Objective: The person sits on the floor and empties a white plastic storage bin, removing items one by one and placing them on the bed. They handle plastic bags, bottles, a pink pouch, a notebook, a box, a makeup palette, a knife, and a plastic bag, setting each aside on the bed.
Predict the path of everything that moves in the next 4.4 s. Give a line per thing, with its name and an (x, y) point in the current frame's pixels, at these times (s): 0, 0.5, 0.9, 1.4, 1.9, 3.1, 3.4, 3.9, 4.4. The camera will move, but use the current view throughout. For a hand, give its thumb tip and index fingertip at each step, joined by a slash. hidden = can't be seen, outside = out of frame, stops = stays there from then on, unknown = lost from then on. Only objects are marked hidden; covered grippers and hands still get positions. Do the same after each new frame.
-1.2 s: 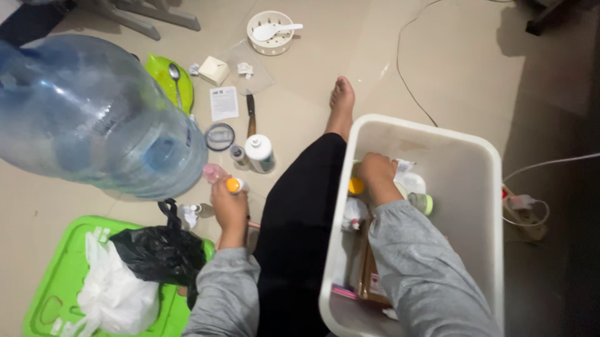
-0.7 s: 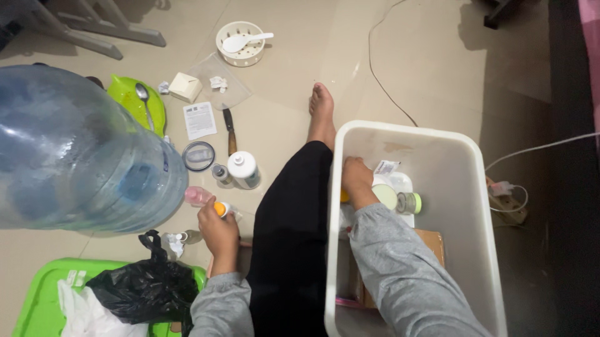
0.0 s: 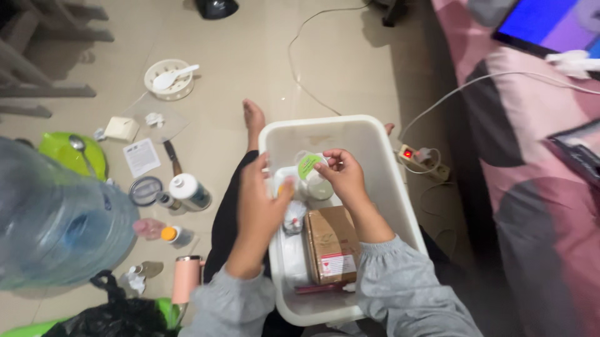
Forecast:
clear round container with green label: (310, 167) (302, 167) (305, 169) (315, 165) (301, 156) (197, 228) (191, 228) (194, 227) hidden
small jar with lime green lid: hidden hidden hidden (333, 174) (311, 174) (203, 233) (199, 231) stops
pale green round jar: (320, 188) (320, 188) (320, 188) (320, 188) (320, 188) (320, 188) (320, 188) (313, 182) (308, 182)
left hand: (287, 183)/(262, 160) (296, 170)/(288, 156) (294, 167)/(297, 155) (303, 160)/(310, 155) (287, 153)/(301, 149) (184, 224)/(189, 224) (182, 222)/(175, 231) (185, 224)/(186, 228) (186, 227)/(193, 228)
right hand: (318, 165)/(326, 156) (339, 173)/(345, 169) (342, 190)/(342, 188) (341, 170)/(342, 158) (320, 181)/(310, 165) (314, 181)/(316, 165) (321, 182)/(326, 168) (302, 190)/(321, 164) (301, 197)/(306, 164)

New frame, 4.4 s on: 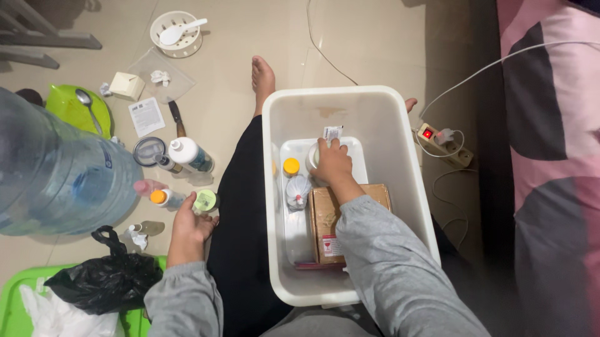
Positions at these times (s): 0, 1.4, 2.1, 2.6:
small jar with lime green lid: (204, 201) hidden hidden (222, 229)
pale green round jar: (321, 157) outside outside outside
wide white plastic jar: (314, 158) outside outside outside
left hand: (194, 193)/(201, 195) (365, 251)/(363, 236) (355, 236)/(357, 227) (353, 236)/(357, 228)
right hand: (313, 173)/(321, 139) outside outside outside

